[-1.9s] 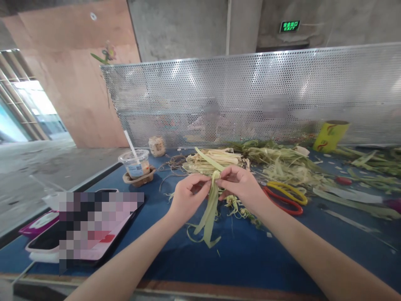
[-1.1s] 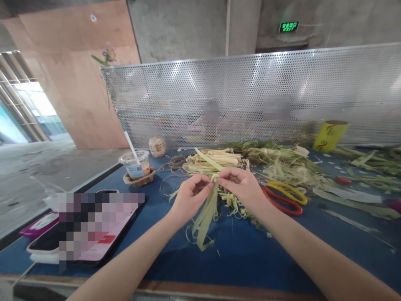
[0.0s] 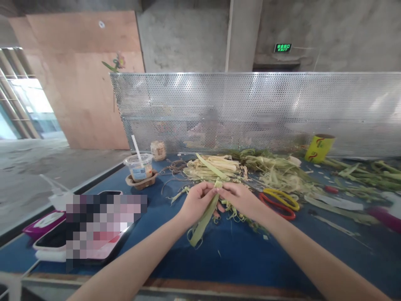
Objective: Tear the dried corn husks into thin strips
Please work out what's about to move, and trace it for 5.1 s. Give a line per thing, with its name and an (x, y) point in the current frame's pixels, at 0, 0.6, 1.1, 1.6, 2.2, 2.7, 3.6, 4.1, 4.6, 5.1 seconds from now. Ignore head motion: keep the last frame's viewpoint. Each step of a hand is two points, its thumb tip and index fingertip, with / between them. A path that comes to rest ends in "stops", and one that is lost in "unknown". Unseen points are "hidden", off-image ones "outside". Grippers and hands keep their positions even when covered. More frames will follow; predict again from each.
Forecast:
pale green corn husk bundle: (207, 214) (211, 209) (235, 192) (234, 190) (230, 186) (233, 193) (234, 202) (234, 214) (241, 208) (241, 198)
thin piece of twine: hidden hidden hidden hidden hidden hidden (184, 163) (219, 188) (223, 174) (232, 183)
left hand: (221, 187)/(219, 193) (223, 192)/(223, 198) (232, 205)/(231, 216) (224, 196)/(218, 210) (217, 192)/(210, 205) (181, 173)/(182, 160) (186, 172)/(183, 163) (223, 195)/(218, 187) (214, 169)/(218, 170) (230, 192)/(233, 192)
right hand: (219, 188)/(218, 197) (220, 176)/(212, 179) (247, 160)/(243, 163) (250, 158)/(249, 163) (249, 162)/(248, 164) (256, 160)/(255, 162) (245, 162)/(242, 168) (224, 182)/(228, 189) (236, 171)/(236, 177) (251, 161)/(244, 159)

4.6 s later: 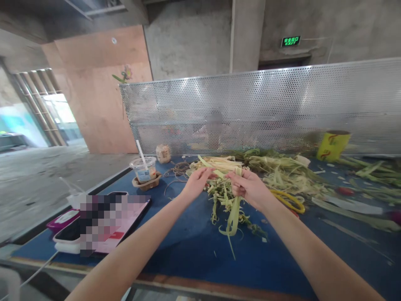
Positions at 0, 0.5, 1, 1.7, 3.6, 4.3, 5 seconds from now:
pale green corn husk bundle: (235, 209) (236, 199) (234, 195) (238, 186) (220, 178) stops
thin piece of twine: (219, 175) (227, 184) (235, 211) hidden hidden hidden hidden
left hand: (211, 170)/(216, 171) (224, 193)/(228, 193) (234, 210)/(236, 220) (218, 199)/(211, 210) (215, 190)/(216, 198) stops
right hand: (229, 172)/(231, 178) (245, 161)/(239, 159) (249, 166)/(247, 160) (266, 163)/(267, 154) unknown

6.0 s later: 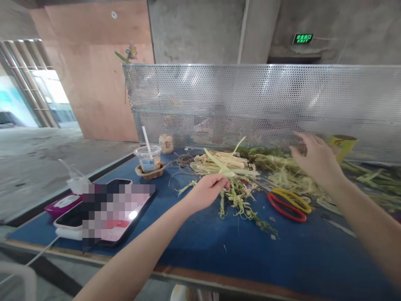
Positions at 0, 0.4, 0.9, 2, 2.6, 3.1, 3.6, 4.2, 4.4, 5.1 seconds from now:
pale green corn husk bundle: (227, 172) (227, 172) (228, 181) (231, 188) (225, 171) (226, 172) (219, 178) (216, 191) (219, 185) (222, 190)
thin piece of twine: hidden hidden hidden hidden (231, 147) (223, 167) (226, 146) (219, 166) (220, 167) (216, 170)
left hand: (227, 180)/(227, 191) (225, 179)/(225, 190) (229, 194)/(235, 206) (230, 197)/(229, 186) (232, 181)/(227, 167) (219, 164)/(222, 170) (207, 154)/(207, 162) (218, 170)/(216, 166) (220, 173)/(220, 170) (219, 168)/(217, 165)
right hand: (288, 148)/(285, 138) (237, 179)/(233, 177) (231, 171)/(228, 177) (236, 177)/(237, 185) (239, 161)/(241, 173) (229, 164)/(228, 176) (227, 153)/(219, 156) (227, 166)/(221, 164) (229, 168)/(222, 166) (229, 171)/(224, 164)

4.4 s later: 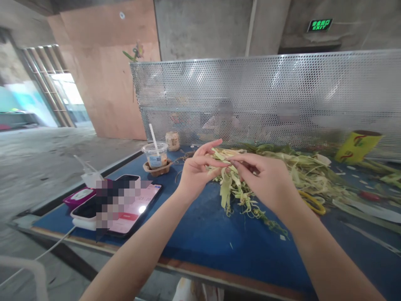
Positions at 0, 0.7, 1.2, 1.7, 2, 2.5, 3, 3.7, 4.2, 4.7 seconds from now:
pale green corn husk bundle: (226, 182) (228, 187) (232, 175) (238, 200) (230, 190) (232, 191) (233, 200) (232, 200) (230, 200) (235, 201)
thin piece of twine: (227, 164) (222, 167) (222, 168) (223, 169) (223, 168) (225, 170) (222, 168) (220, 173) (220, 170) (226, 169)
left hand: (226, 170)/(226, 167) (226, 165)/(223, 162) (223, 161)/(222, 166) (225, 162)/(223, 168) (228, 166)/(226, 168) stops
right hand: (236, 165)/(228, 163) (236, 168)/(231, 161) (226, 177)/(215, 178) (232, 169)/(231, 172) (233, 164)/(236, 168) (235, 163)/(240, 164) (239, 165)/(240, 166) (236, 166)/(239, 165) (238, 169)/(228, 163) (241, 166)/(234, 168)

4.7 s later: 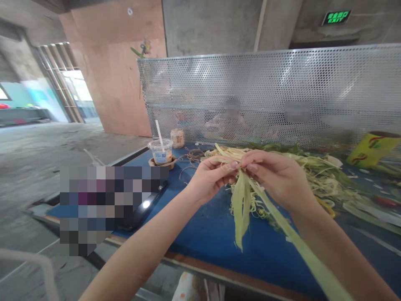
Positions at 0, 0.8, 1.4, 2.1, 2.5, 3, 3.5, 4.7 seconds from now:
pale green corn husk bundle: (242, 199) (243, 204) (249, 199) (250, 197) (251, 199) (246, 200) (261, 191) (250, 174)
thin piece of twine: (232, 166) (235, 172) (238, 173) (239, 168) (238, 168) (233, 170) (233, 170) (238, 165)
left hand: (236, 164)/(234, 165) (242, 171)/(240, 171) (244, 173)/(242, 171) (242, 170)/(243, 162) (244, 171)/(245, 166) (239, 167)/(240, 167) (238, 168)/(239, 166) (232, 170)/(238, 173)
right hand: (249, 164)/(242, 166) (253, 175)/(248, 176) (252, 172)/(245, 169) (251, 173)/(245, 174) (255, 175)/(249, 171) (241, 172)/(236, 156) (244, 169)/(236, 162) (247, 166)/(237, 162)

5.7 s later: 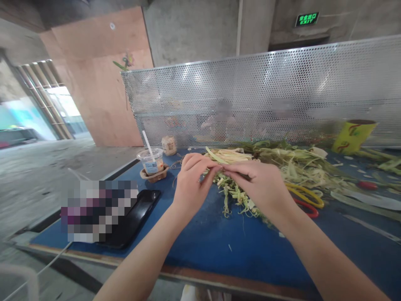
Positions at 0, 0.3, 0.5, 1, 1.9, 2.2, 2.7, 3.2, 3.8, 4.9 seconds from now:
pale green corn husk bundle: (232, 177) (232, 177) (232, 177) (233, 179) (230, 179) (231, 181) (234, 199) (229, 196) (239, 200) (249, 188)
thin piece of twine: (220, 168) (220, 167) (220, 168) (221, 168) (220, 174) (216, 174) (217, 175) (218, 176) (226, 175) hidden
left hand: (219, 169)/(221, 171) (214, 165)/(217, 169) (215, 166)/(217, 168) (217, 166)/(219, 165) (216, 174)/(212, 177) (212, 166)/(213, 171) (212, 168)/(209, 174) (213, 169)/(208, 175) (214, 163)/(210, 176) (233, 185)/(223, 153)
right hand: (228, 172)/(218, 170) (227, 171)/(217, 167) (226, 173)/(217, 169) (228, 171)/(218, 168) (228, 174)/(220, 176) (222, 176)/(215, 180) (222, 177)/(217, 184) (229, 180)/(223, 188) (243, 184)/(243, 196) (240, 190)/(232, 170)

